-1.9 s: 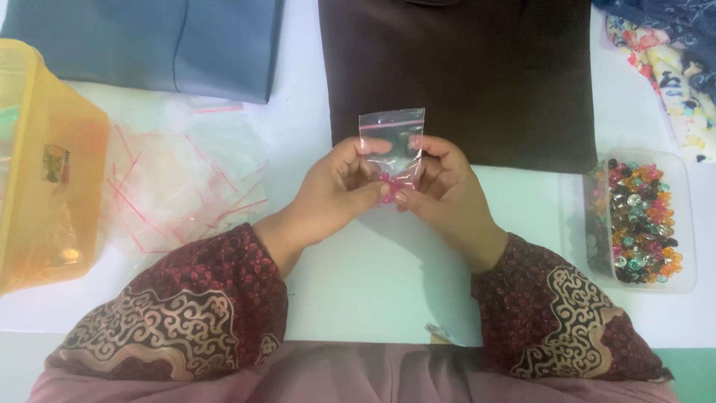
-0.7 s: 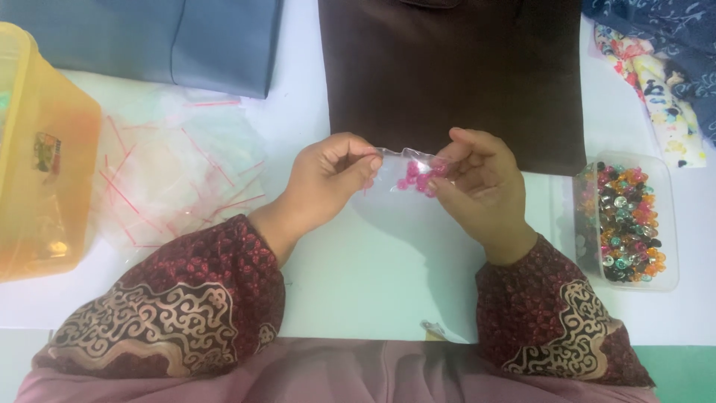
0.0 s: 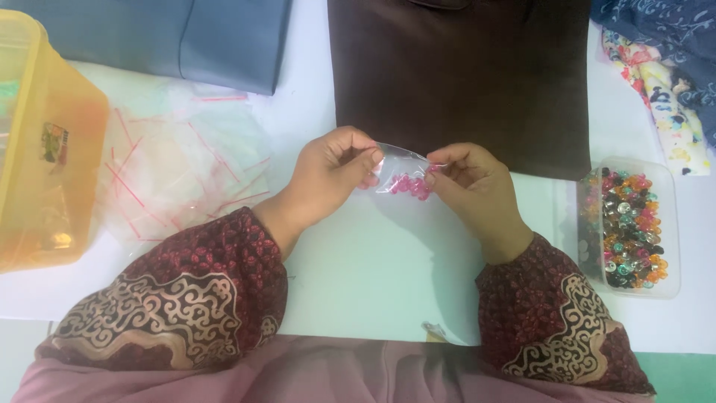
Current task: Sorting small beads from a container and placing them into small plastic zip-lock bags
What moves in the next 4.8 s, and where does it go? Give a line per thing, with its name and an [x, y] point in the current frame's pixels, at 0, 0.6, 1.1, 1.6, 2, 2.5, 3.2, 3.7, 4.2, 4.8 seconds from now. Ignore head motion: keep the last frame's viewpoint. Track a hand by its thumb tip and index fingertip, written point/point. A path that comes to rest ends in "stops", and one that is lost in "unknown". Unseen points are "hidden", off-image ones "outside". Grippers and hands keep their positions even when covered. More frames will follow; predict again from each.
small zip-lock bag of pink beads: [401, 172] [405, 180] [411, 192] [414, 196] [410, 196] [413, 193] [409, 155] [411, 163] [400, 168] [396, 179]
left hand: [377, 155]/[379, 155] [384, 187]/[393, 175] [390, 183]/[393, 179] [388, 186]/[394, 186] [390, 188]/[389, 188] [409, 205]/[402, 199] [396, 189]/[395, 160] [405, 199]/[406, 164] [386, 189]/[387, 148] [389, 212]/[388, 192]
right hand: [425, 180]/[427, 161] [426, 178]/[426, 160] [437, 180]/[437, 177] [440, 186]/[443, 187] [441, 185]/[446, 191] [453, 177]/[457, 177] [413, 193]/[431, 149] [400, 203]/[416, 154] [403, 201]/[417, 149] [404, 211]/[401, 197]

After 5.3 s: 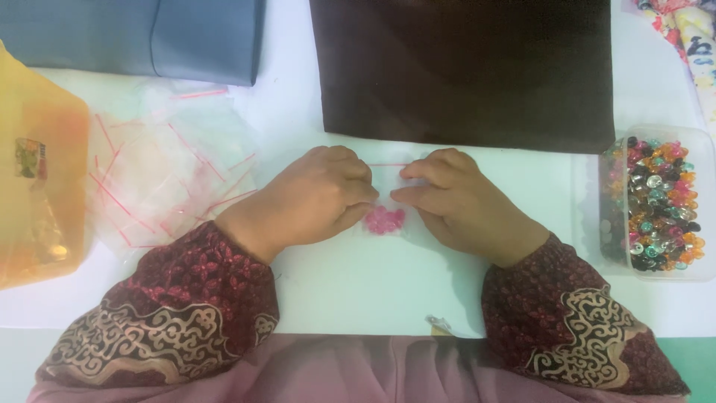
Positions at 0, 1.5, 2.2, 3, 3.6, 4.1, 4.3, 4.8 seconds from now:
small zip-lock bag of pink beads: [385, 198] [385, 213] stops
left hand: [369, 208]/[368, 205] [352, 224]/[356, 210] [354, 226]/[357, 212] [352, 230]/[363, 210] [352, 229]/[357, 214] [354, 226]/[358, 213] [356, 222]/[361, 210] [356, 228]/[361, 213]
right hand: [414, 202]/[402, 202] [421, 208]/[400, 219] [417, 210]/[400, 219] [409, 215]/[399, 219] [413, 213]/[402, 223] [410, 212]/[396, 210] [409, 211]/[395, 206] [404, 216]/[394, 211]

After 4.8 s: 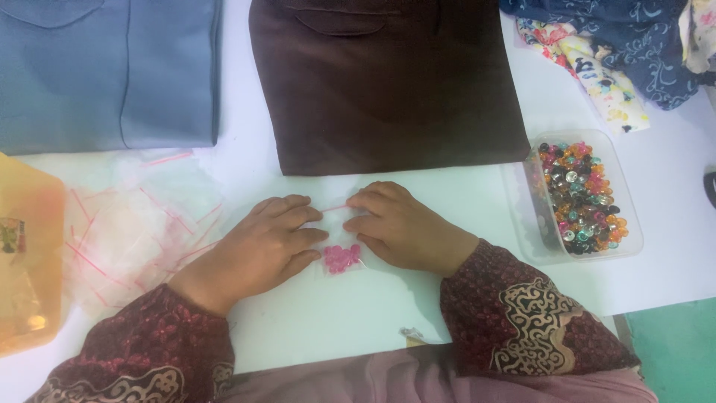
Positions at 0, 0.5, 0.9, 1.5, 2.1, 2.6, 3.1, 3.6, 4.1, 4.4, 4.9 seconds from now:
small zip-lock bag of pink beads: [338, 236] [338, 236] [326, 247] [322, 148] outside [406, 68] [441, 79] [392, 72] [371, 79] stops
left hand: [316, 253]/[319, 239] [316, 235]/[312, 212] [318, 230]/[316, 223] [325, 150]/[311, 106] [294, 57]/outside [363, 106]/[344, 52] [412, 126]/[417, 91] [401, 93]/[402, 79] [380, 79]/[381, 61] [381, 80]/[381, 58] [381, 88]/[380, 77]
right hand: [358, 234]/[349, 232] [355, 226]/[346, 207] [351, 228]/[344, 208] [352, 150]/[346, 106] [347, 68]/outside [515, 64]/outside [473, 48]/outside [455, 60]/outside [418, 75]/[434, 0] [388, 111]/outside [405, 92]/outside

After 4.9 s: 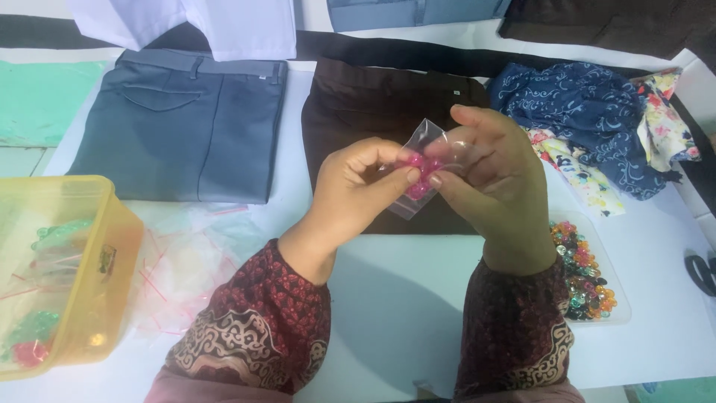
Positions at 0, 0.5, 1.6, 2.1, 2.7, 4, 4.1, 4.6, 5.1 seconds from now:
small zip-lock bag of pink beads: [421, 169] [439, 135] [394, 162] [430, 141] [434, 143] [422, 137] [420, 142] [421, 151] [407, 172]
left hand: [417, 172]/[417, 166] [418, 166]/[407, 163] [392, 155]/[391, 139] [418, 177]/[413, 161] [408, 170]/[403, 151] [405, 169]/[398, 136] [407, 174]/[399, 140] [412, 178]/[403, 150] [397, 156]/[401, 150]
right hand: [433, 176]/[454, 113] [442, 143]/[476, 97] [411, 172]/[413, 144] [439, 145]/[442, 140] [404, 179]/[418, 134] [424, 169]/[440, 126] [425, 170]/[436, 129] [417, 178]/[426, 140] [442, 154]/[435, 134]

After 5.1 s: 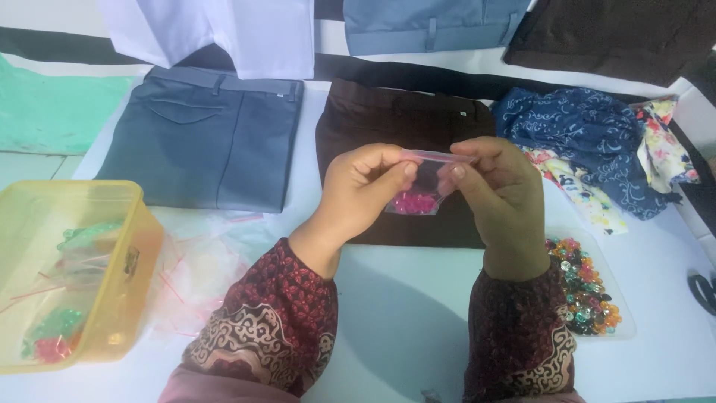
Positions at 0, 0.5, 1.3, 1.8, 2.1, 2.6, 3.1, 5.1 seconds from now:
small zip-lock bag of pink beads: [421, 182] [424, 188] [422, 185] [418, 180] [436, 160] [423, 149] [420, 152] [426, 170]
left hand: [411, 167]/[415, 162] [410, 163]/[419, 160] [409, 157]/[417, 160] [395, 152]/[405, 147] [432, 196]/[427, 163] [427, 189]/[421, 160] [422, 185]/[416, 158] [408, 169]/[407, 148]
right hand: [454, 166]/[448, 148] [461, 162]/[459, 163] [464, 156]/[458, 169] [438, 176]/[436, 178] [457, 163]/[453, 163] [427, 193]/[435, 147] [428, 187]/[433, 146] [439, 167]/[439, 166]

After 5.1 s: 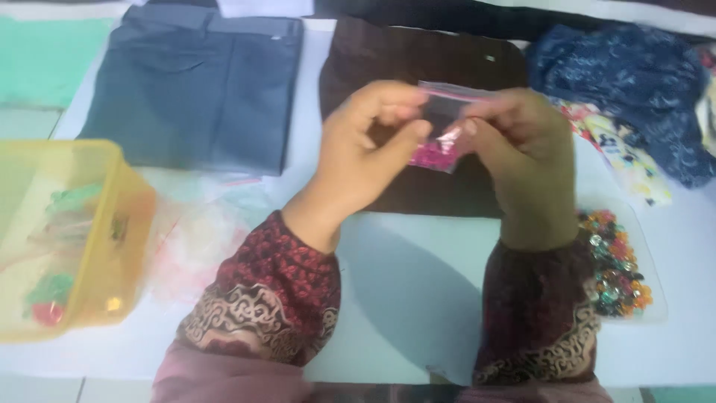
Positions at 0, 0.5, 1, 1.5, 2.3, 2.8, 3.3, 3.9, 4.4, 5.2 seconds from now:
small zip-lock bag of pink beads: [445, 127] [308, 140] [181, 152] [65, 163] [71, 211] stops
left hand: [423, 126]/[423, 98] [419, 162]/[419, 158] [340, 187]/[346, 226] outside [316, 376]/[302, 370] [425, 295]/[432, 278] [415, 303]/[430, 287] [409, 304]/[421, 286] [367, 270]/[369, 255] [237, 199]/[220, 192]

